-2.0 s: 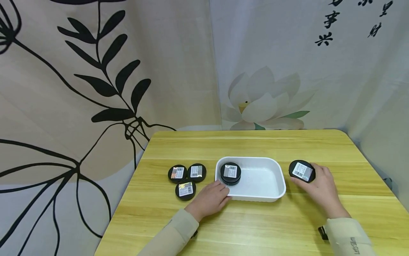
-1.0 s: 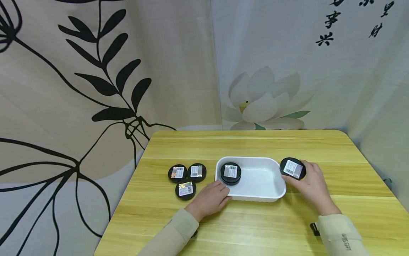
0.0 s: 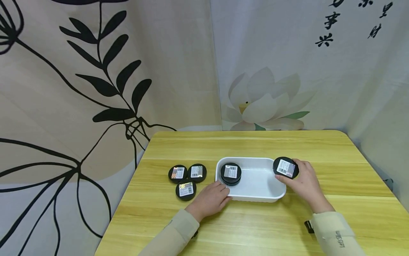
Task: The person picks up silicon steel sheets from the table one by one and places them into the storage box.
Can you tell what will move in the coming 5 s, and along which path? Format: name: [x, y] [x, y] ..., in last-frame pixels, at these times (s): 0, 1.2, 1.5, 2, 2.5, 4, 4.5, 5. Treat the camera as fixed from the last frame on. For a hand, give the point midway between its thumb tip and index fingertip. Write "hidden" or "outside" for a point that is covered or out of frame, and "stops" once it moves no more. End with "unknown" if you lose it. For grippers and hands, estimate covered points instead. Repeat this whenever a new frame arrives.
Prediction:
black round sheet with barcode label: hidden [275, 165] [271, 165] [264, 165] [259, 166] [244, 168] [241, 167] [238, 167]

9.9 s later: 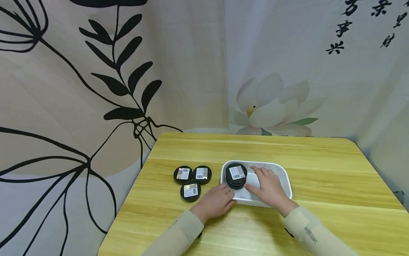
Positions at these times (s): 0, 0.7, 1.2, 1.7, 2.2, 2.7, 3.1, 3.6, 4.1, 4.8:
right hand: [244, 175] [251, 184] [257, 189] [265, 194] [265, 204] [266, 206] stops

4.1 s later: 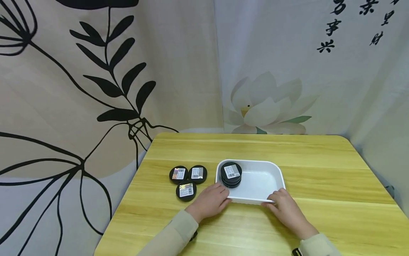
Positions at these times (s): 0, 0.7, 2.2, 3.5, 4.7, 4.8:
left hand: [224, 199] [225, 199] [225, 195] [215, 188] [200, 188] [199, 188]

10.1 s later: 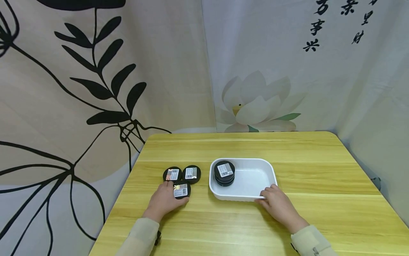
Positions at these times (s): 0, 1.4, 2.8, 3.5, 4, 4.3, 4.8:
black round sheet with barcode label: [180, 190] [184, 186] [192, 178] [195, 175] [198, 172] [199, 172] [202, 171]
left hand: [176, 191] [179, 186] [188, 178] [191, 174] [194, 172] [196, 172] [198, 171]

